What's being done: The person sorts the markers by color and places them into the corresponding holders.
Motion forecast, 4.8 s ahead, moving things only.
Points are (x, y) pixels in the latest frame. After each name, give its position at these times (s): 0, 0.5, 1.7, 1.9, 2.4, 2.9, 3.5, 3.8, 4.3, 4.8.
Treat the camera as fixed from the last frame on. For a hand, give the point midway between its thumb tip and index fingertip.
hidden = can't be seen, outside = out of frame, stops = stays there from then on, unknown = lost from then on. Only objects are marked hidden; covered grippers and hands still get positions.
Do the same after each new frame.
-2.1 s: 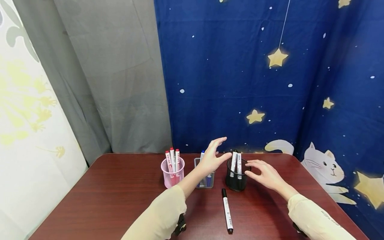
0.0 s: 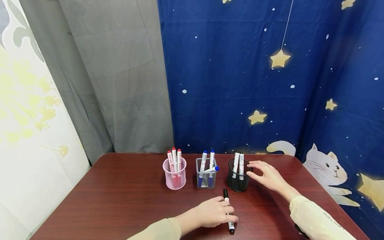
white marker with black cap: (229, 211) (227, 211) (233, 216) (236, 212) (241, 201) (243, 167) (239, 155) (238, 153) (238, 155) (235, 171)
left hand: (228, 221) (224, 222) (234, 219) (237, 215) (244, 197) (244, 164) (240, 149) (239, 145) (239, 146) (236, 146)

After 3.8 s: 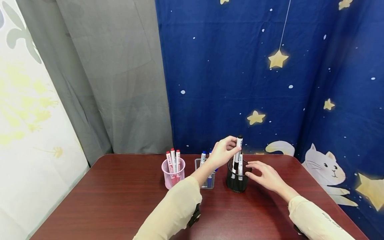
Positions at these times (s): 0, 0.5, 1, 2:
white marker with black cap: (237, 153) (237, 155) (234, 172) (234, 172)
left hand: (238, 145) (238, 147) (235, 147) (238, 162)

